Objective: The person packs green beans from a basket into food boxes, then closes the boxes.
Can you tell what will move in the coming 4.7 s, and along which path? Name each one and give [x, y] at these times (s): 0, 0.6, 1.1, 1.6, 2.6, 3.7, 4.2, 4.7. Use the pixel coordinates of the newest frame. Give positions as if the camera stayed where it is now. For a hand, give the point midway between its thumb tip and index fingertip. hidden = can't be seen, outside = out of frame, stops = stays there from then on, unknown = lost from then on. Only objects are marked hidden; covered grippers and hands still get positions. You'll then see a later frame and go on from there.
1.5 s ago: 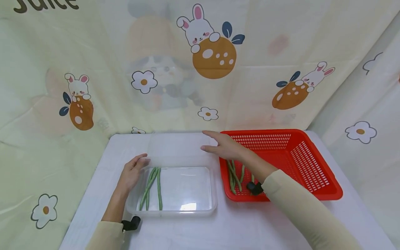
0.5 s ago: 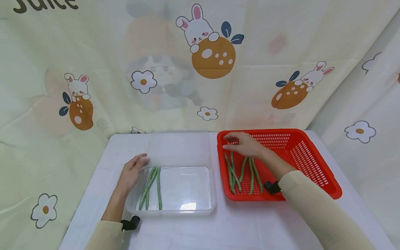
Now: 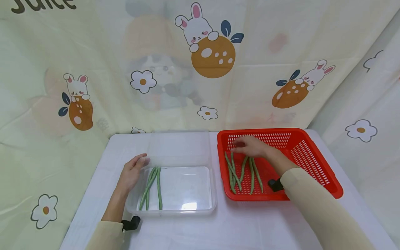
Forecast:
green bean: [242, 169] [242, 169] [243, 168] [242, 170] [233, 168] [233, 153] [222, 149] [207, 153]
right hand: [237, 147] [246, 150] [249, 155] [250, 158] [234, 151] [229, 134] [221, 128] [206, 133]

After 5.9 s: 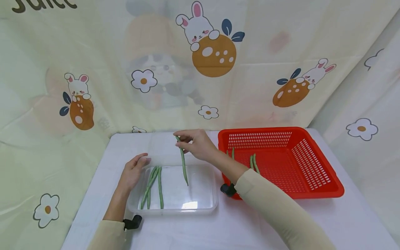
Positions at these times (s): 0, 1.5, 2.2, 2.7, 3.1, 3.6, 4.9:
green bean: [183, 161] [168, 173] [161, 178] [160, 185] [161, 187] stops
right hand: [182, 141] [170, 152] [166, 158] [165, 171] [166, 169] [167, 168] [178, 145]

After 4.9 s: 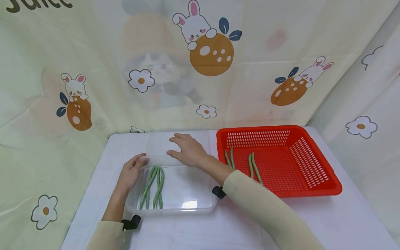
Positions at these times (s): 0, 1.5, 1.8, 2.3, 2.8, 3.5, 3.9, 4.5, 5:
right hand: [176, 145] [199, 134] [204, 133] [213, 134] [221, 135] [231, 142] [231, 144] [230, 150] [233, 149]

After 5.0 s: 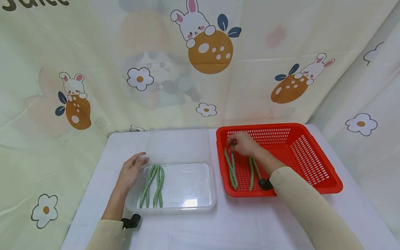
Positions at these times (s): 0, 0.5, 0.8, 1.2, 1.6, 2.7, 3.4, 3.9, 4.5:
green bean: [234, 166] [233, 164] [235, 161] [237, 147] [226, 142] [189, 156] [173, 173] [168, 179] [167, 186]
right hand: [233, 147] [231, 145] [231, 142] [227, 131] [219, 123] [186, 134] [174, 154] [168, 160] [168, 168]

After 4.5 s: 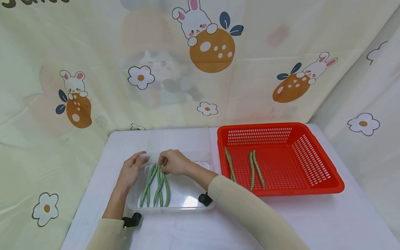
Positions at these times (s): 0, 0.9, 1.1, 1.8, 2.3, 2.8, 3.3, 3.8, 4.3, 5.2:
right hand: [169, 167] [171, 165] [174, 157] [205, 132] [226, 132] [232, 148] [231, 150] [231, 150] [231, 151] [232, 148]

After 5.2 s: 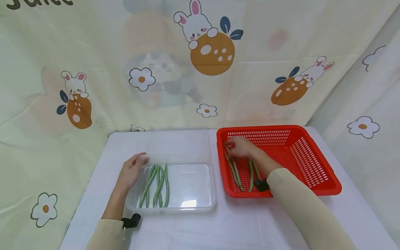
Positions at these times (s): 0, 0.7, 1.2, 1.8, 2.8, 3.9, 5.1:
green bean: [231, 166] [227, 146] [218, 140] [199, 146] [177, 160] [167, 178] [172, 186]
right hand: [231, 149] [228, 127] [218, 122] [198, 127] [177, 141] [171, 160] [172, 167]

